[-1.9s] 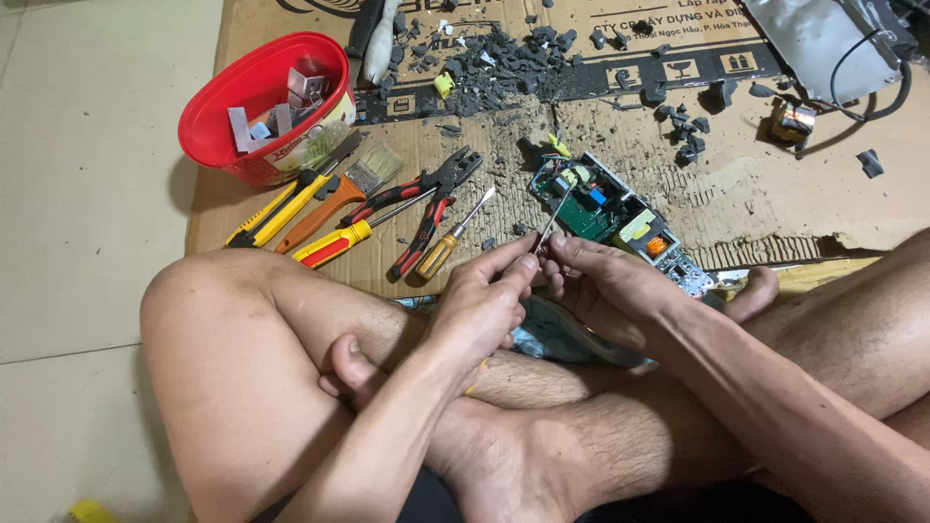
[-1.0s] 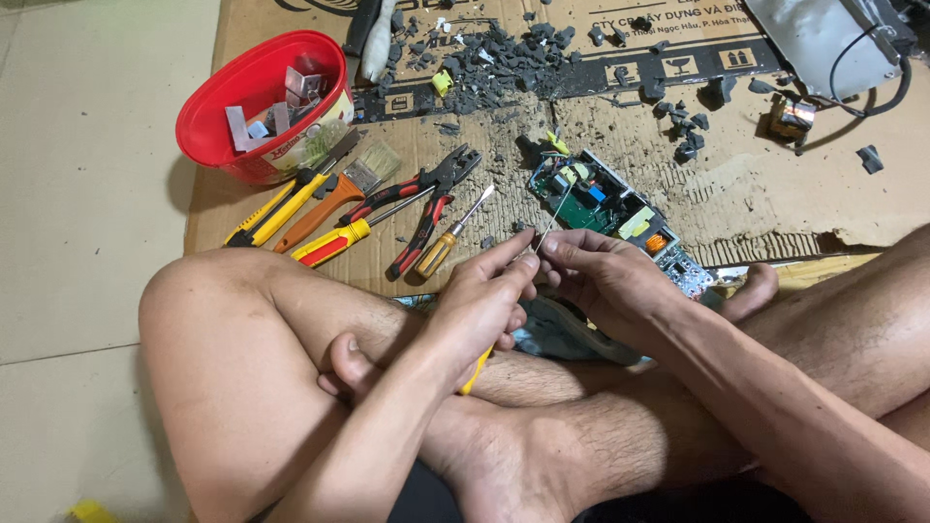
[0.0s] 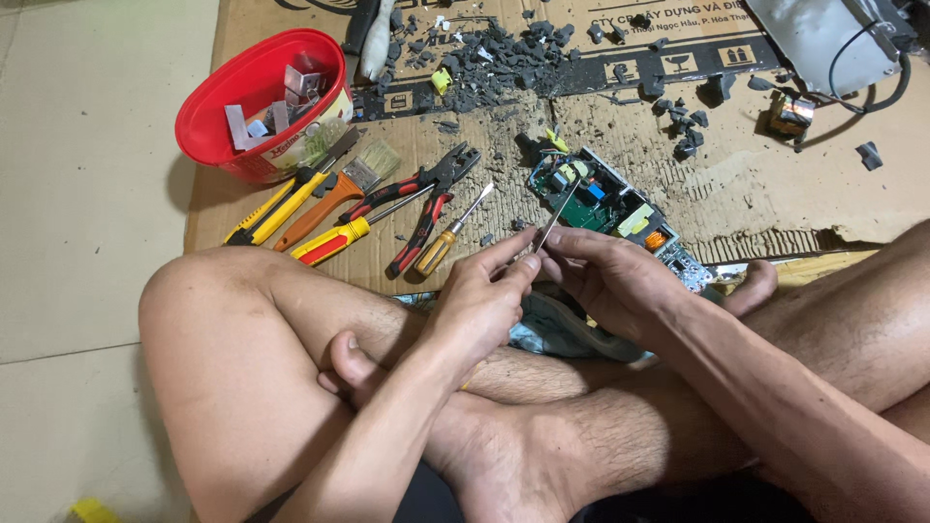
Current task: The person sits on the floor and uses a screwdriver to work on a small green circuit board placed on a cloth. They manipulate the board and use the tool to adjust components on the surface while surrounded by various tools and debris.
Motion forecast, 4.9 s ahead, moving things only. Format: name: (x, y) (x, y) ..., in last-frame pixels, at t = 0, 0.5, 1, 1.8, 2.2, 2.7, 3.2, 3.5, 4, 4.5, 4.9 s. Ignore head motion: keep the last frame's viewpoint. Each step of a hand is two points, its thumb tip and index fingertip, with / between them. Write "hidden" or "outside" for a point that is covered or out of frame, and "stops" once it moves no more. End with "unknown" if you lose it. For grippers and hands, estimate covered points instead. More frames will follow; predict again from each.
yellow-handled knife: (526, 270) (525, 272) (525, 274) (537, 269) (537, 255) (529, 261) (534, 259) (543, 262) (540, 261) stops
left hand: (527, 260)/(530, 234) (528, 263)/(525, 234) (533, 261)/(532, 235) (542, 259)/(539, 236) (535, 251)/(545, 243) (528, 247)/(533, 239) (535, 251)/(542, 238) (545, 256)/(545, 240) (540, 254)/(547, 238) (537, 247)/(545, 236) (540, 245)/(543, 236)
right hand: (546, 232)/(535, 227) (555, 235)/(543, 231) (548, 240)/(537, 233) (547, 244)/(540, 236) stops

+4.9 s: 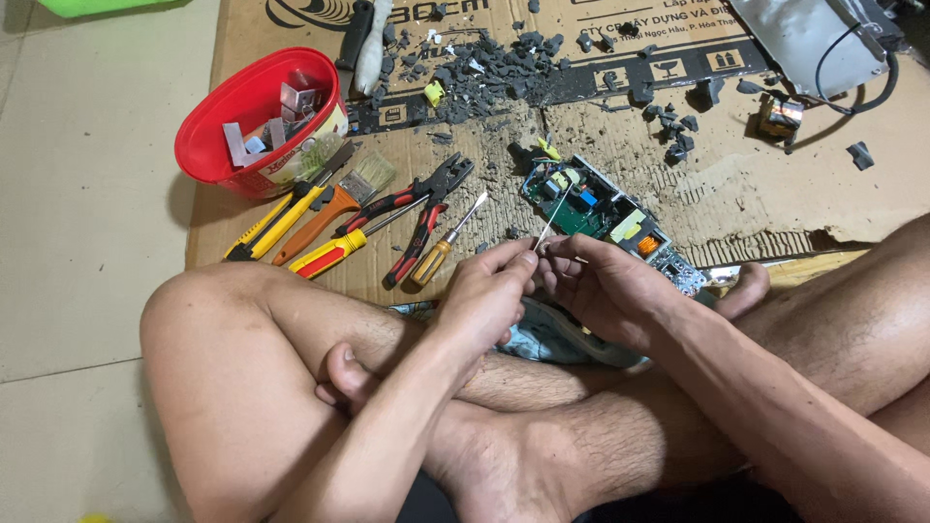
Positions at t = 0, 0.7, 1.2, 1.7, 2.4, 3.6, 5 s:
yellow-handled knife: (520, 270) (480, 240) (462, 240) (453, 230) stops
small amber-handled flat screwdriver: (448, 240) (448, 240) (448, 240) (439, 219) (438, 236) (461, 234) (558, 194)
left hand: (530, 255)/(535, 245) (484, 228)/(471, 219) (466, 281)/(471, 270) (445, 271)/(437, 248) (443, 255)/(436, 252) (473, 227)/(465, 235) (567, 211)/(554, 192)

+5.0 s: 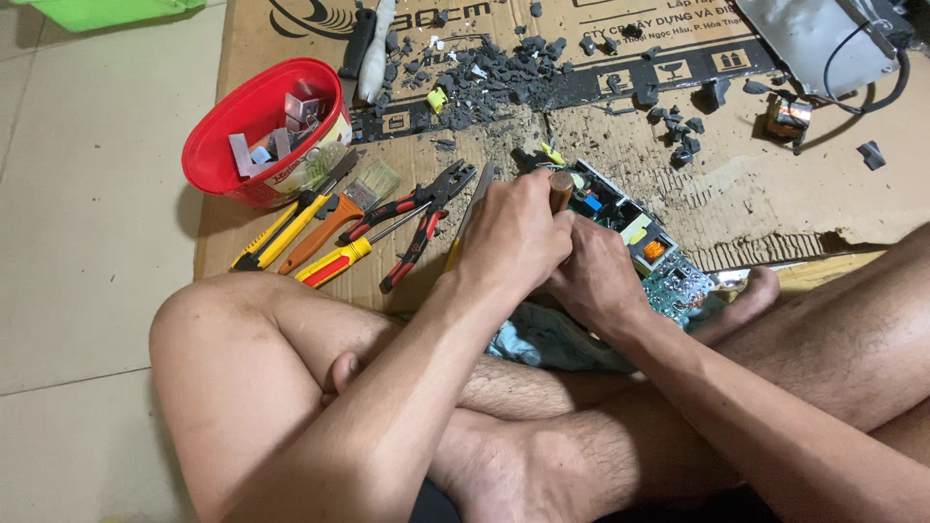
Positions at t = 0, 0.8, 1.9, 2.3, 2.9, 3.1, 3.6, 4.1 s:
small amber-handled flat screwdriver: (559, 199) (522, 222) (496, 173) stops
red and yellow screwdriver: (362, 247) (362, 247) (370, 238) (374, 236) (437, 301) (425, 294) (429, 305) (448, 317)
left hand: (569, 216)/(555, 197) (537, 213)/(526, 216) (372, 278)/(341, 232) (379, 251)/(357, 235) (442, 295)/(449, 304) (422, 294)/(438, 274) (430, 304)/(444, 281) (454, 307)/(467, 292)
right hand: (540, 258)/(548, 245) (541, 261)/(540, 254) (509, 260)/(526, 258) (529, 241)/(536, 235) (527, 244)/(527, 234) (528, 234)/(518, 225) (536, 234)/(522, 229) (531, 247)/(520, 237)

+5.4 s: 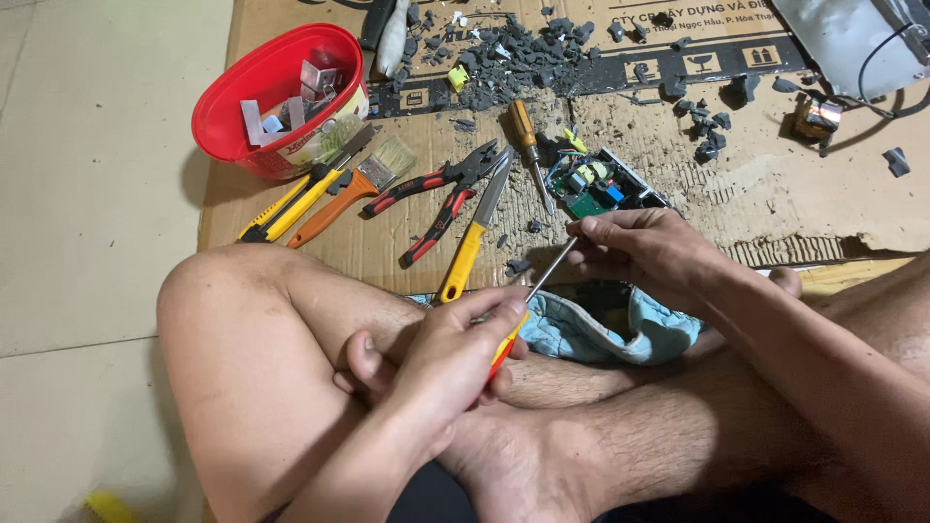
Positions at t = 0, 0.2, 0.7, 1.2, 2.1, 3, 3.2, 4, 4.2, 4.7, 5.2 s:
small copper coil component: (575, 230) (575, 234) (568, 235) (580, 226) (589, 213) (571, 228) (560, 240) (536, 270) stops
red and yellow screwdriver: (520, 311) (519, 316) (513, 319) (510, 294) (523, 290) (493, 266) (501, 248) (513, 235) stops
left hand: (521, 299)/(533, 292) (530, 329)/(531, 296) (508, 305)/(524, 298) (505, 322)/(526, 278) (525, 300)/(536, 270) (499, 272)/(489, 245) (513, 269)/(494, 233) (532, 272)/(534, 265) (534, 271)/(530, 266) (531, 272)/(531, 275) (529, 265)/(530, 261)
right hand: (587, 226)/(571, 232) (583, 232)/(576, 237) (582, 239)/(566, 236) (594, 226)/(575, 221) (594, 205)/(587, 194) (571, 231)/(581, 229) (554, 246)/(576, 227) (539, 277)/(530, 264) (539, 278)/(533, 266) (547, 272)/(529, 259) (537, 263)/(534, 263)

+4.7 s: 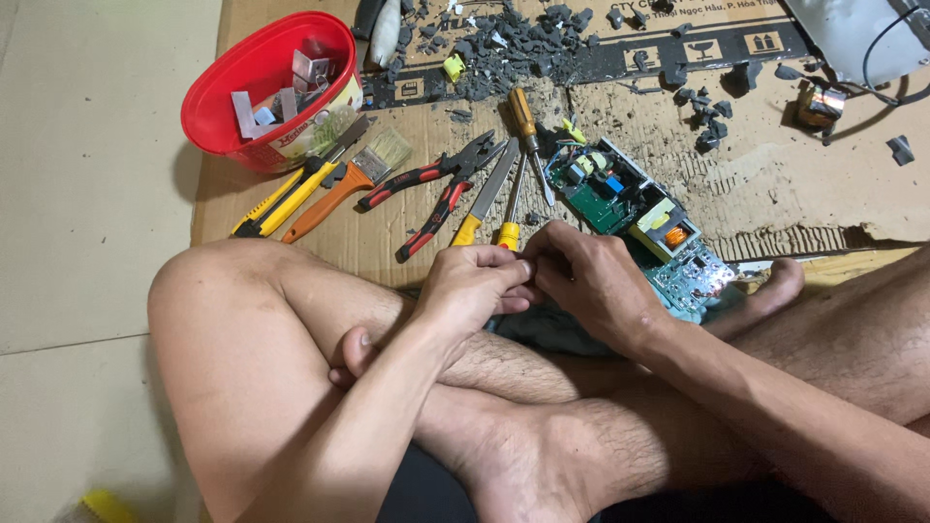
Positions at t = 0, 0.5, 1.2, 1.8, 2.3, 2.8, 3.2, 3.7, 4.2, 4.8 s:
left hand: (528, 266)/(528, 268) (526, 258)/(527, 254) (530, 266)/(534, 268) (534, 271)/(532, 266) (535, 274)/(536, 264) (534, 272)/(539, 262) (535, 268)/(538, 261) (536, 262)/(544, 262) (518, 255)/(535, 247) (531, 249)/(538, 263)
right hand: (544, 266)/(525, 252) (533, 256)/(530, 256) (545, 254)/(546, 262) (545, 255)/(546, 263) (537, 266)/(538, 271) (530, 283)/(536, 284) (535, 274)/(538, 274) (537, 265)/(538, 267) (572, 227)/(573, 258) (520, 265)/(519, 253)

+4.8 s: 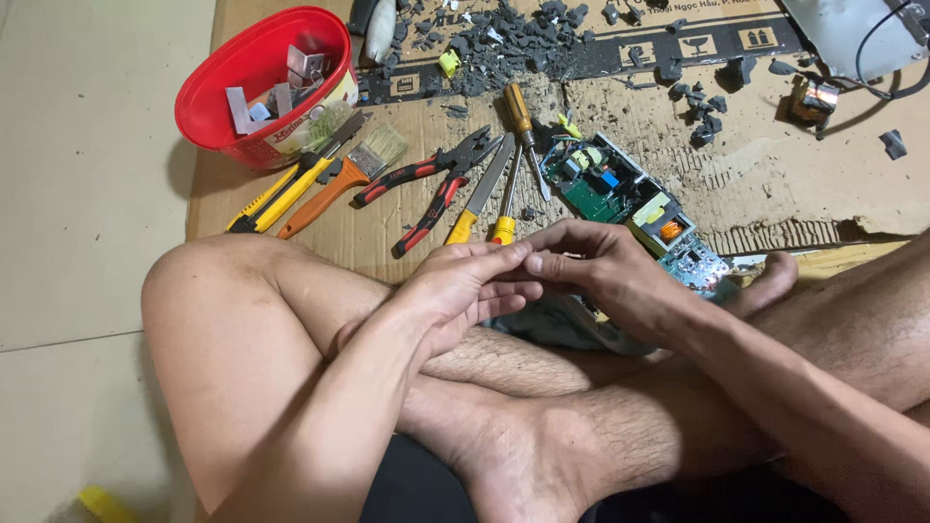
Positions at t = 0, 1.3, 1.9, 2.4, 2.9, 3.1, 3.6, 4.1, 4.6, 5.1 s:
small copper coil component: (529, 257) (526, 250) (570, 224) (574, 217) (571, 214) (576, 211) (594, 211) stops
red and yellow screwdriver: (504, 222) (504, 222) (496, 219) (506, 278) (515, 285) (529, 282) (552, 285) (561, 273) (558, 278) (557, 286)
left hand: (527, 243)/(534, 258) (525, 243)/(524, 251) (498, 241)/(485, 245) (504, 295)/(495, 317) (513, 290)/(522, 291) (511, 272)/(520, 303) (562, 297)/(551, 295) (570, 295)/(543, 260) (572, 301)/(543, 258) (547, 285)/(562, 298)
right hand: (516, 258)/(515, 247) (529, 248)/(517, 233) (575, 220)/(567, 210) (580, 220)/(570, 212) (574, 218)/(559, 213) (582, 209)/(570, 206) (598, 194)/(597, 210) (604, 190)/(599, 206) (609, 184)/(605, 202) (598, 182)/(604, 195)

